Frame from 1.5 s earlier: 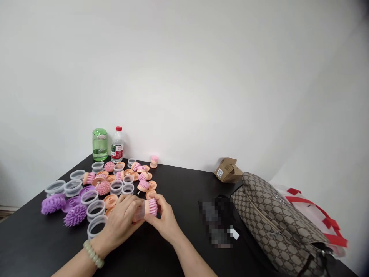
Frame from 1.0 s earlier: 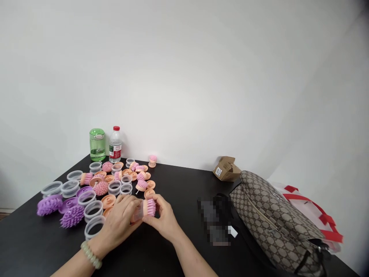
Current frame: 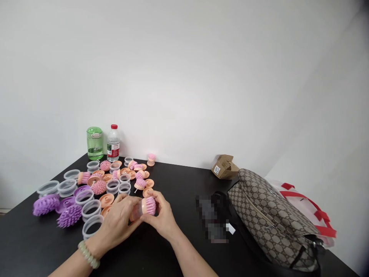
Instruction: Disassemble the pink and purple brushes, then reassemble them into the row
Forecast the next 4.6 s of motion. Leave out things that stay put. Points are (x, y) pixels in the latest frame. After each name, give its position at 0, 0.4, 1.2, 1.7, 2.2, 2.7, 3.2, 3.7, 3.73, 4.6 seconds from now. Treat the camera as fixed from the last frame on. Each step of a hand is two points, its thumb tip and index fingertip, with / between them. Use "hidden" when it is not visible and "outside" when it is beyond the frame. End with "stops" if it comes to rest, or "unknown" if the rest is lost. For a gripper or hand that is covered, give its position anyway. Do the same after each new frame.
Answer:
pink bristle brush head: (149, 205) (146, 221) (175, 186) (150, 188) stops
clear plastic brush cylinder: (137, 209) (133, 226) (120, 233) (128, 210) (137, 208) (137, 215) (144, 227) (141, 212) (141, 211) hidden
orange round brush cap: hidden (126, 231) (125, 245) (136, 215) (145, 207) (146, 216) (169, 208) (155, 213) (155, 214) (154, 210)
left hand: (142, 213)/(142, 203) (136, 220)/(141, 209) (104, 258)/(127, 224) (130, 224)/(134, 200) (143, 214)/(141, 205) (142, 210)/(135, 210) (148, 244)/(153, 222) (137, 213)/(149, 205) (136, 211)/(148, 204) (142, 224)/(150, 208)
right hand: (137, 220)/(146, 195) (138, 247)/(140, 209) (170, 187)/(173, 183) (162, 195)/(167, 186) (140, 217)/(141, 204) (140, 226)/(144, 211) (169, 215)/(167, 203) (154, 222)/(158, 208) (154, 221)/(157, 207) (148, 210)/(152, 186)

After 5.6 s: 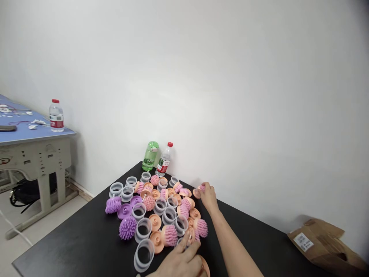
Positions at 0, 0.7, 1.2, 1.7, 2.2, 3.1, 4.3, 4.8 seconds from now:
pink bristle brush head: (202, 187) (219, 270) (213, 264) (212, 263) (211, 263) (214, 274) (210, 249) (208, 247)
clear plastic brush cylinder: (199, 191) (204, 269) (197, 263) (198, 262) (197, 262) (200, 276) (191, 237) (197, 260)
orange round brush cap: (197, 193) hidden hidden hidden hidden outside (198, 249) (205, 262)
left hand: (204, 273)/(198, 268) (203, 270)/(205, 260) (201, 267)/(197, 255) (197, 261)/(197, 256) (199, 264)/(197, 256) outside/(197, 264) (199, 257)/(191, 220) outside/(201, 246)
right hand: (197, 186)/(200, 183) (209, 267)/(203, 249) (204, 274)/(203, 237) (207, 272)/(205, 237) (204, 272)/(204, 241) outside/(205, 242) (212, 251)/(215, 243) (207, 270)/(200, 243)

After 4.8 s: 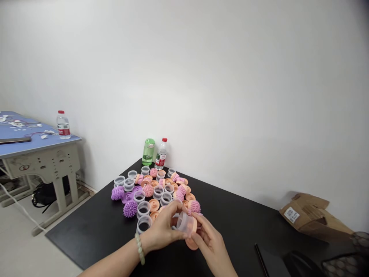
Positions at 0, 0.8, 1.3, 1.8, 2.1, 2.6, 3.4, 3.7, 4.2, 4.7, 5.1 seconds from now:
clear plastic brush cylinder: (184, 223) (181, 231) (164, 238) (164, 234) stops
orange round brush cap: (192, 226) (209, 221) (184, 251) (178, 246) stops
left hand: (193, 240)/(188, 215) (186, 249)/(191, 226) (164, 253)/(175, 235) (172, 208)/(170, 204) (147, 177)/(153, 181) (151, 182)/(153, 184) (159, 189)/(157, 188) (160, 188)/(158, 188) (156, 185)/(156, 187) (156, 187)/(157, 188) (157, 188)/(158, 189)
right hand: (192, 230)/(189, 214) (207, 224)/(209, 214) (186, 272)/(192, 262) (205, 219)/(206, 218) (204, 220)/(207, 216) (210, 217)/(213, 215) (210, 220)/(213, 213) (211, 223)/(211, 213) (212, 224)/(210, 214) (215, 219)/(214, 215) (207, 223)/(202, 219)

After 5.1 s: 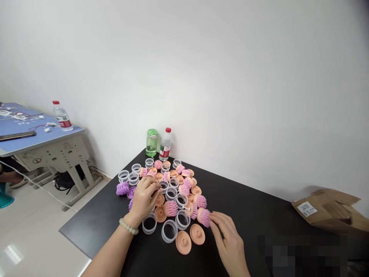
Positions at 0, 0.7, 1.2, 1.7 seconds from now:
pink bristle brush head: (204, 217) (204, 217) (209, 218) (218, 215)
left hand: (160, 188)/(162, 188) (166, 193)/(168, 193) (179, 213)/(177, 205) (184, 225)/(184, 215)
right hand: (213, 223)/(208, 217) (205, 220)/(208, 208) (206, 219)/(210, 209) (215, 217)/(218, 209)

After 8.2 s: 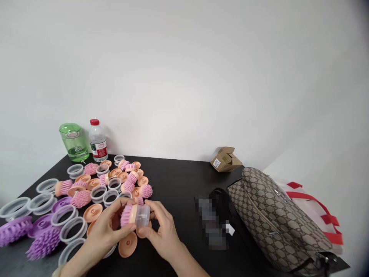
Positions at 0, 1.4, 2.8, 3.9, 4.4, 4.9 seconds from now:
clear plastic brush cylinder: (143, 215) (139, 209) (139, 223) (145, 225) (138, 229) (145, 222)
orange round brush cap: (142, 230) (148, 216) (152, 218) (157, 219) (151, 227) (156, 218)
pink bristle brush head: (129, 215) (125, 214) (126, 226) (131, 232) (126, 231) (132, 226)
left hand: (135, 220)/(133, 204) (135, 218)/(134, 204) (135, 216)/(134, 217) (139, 239)/(142, 222) (134, 222)/(131, 223) (140, 234)/(141, 221)
right hand: (137, 229)/(144, 202) (146, 230)/(145, 209) (145, 231)/(145, 212) (148, 227)/(147, 216) (148, 232)/(143, 224) (148, 225)/(149, 214)

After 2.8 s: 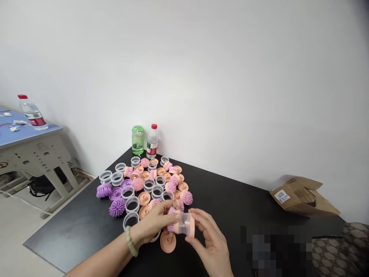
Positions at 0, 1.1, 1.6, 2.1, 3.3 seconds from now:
clear plastic brush cylinder: (184, 223) (191, 228) (184, 229) (190, 225) (187, 220)
orange round brush cap: (192, 225) (199, 228) (192, 234) (197, 227) (190, 221)
pink bristle brush head: (174, 221) (178, 228) (174, 225) (178, 224) (176, 215)
left hand: (184, 215)/(179, 215) (187, 238)/(192, 224) (184, 220)/(178, 220) (187, 235)/(188, 222) (185, 227)/(184, 206)
right hand: (188, 234)/(190, 216) (193, 232)/(191, 221) (192, 237)/(190, 226) (193, 231)/(191, 219) (186, 226)/(188, 209)

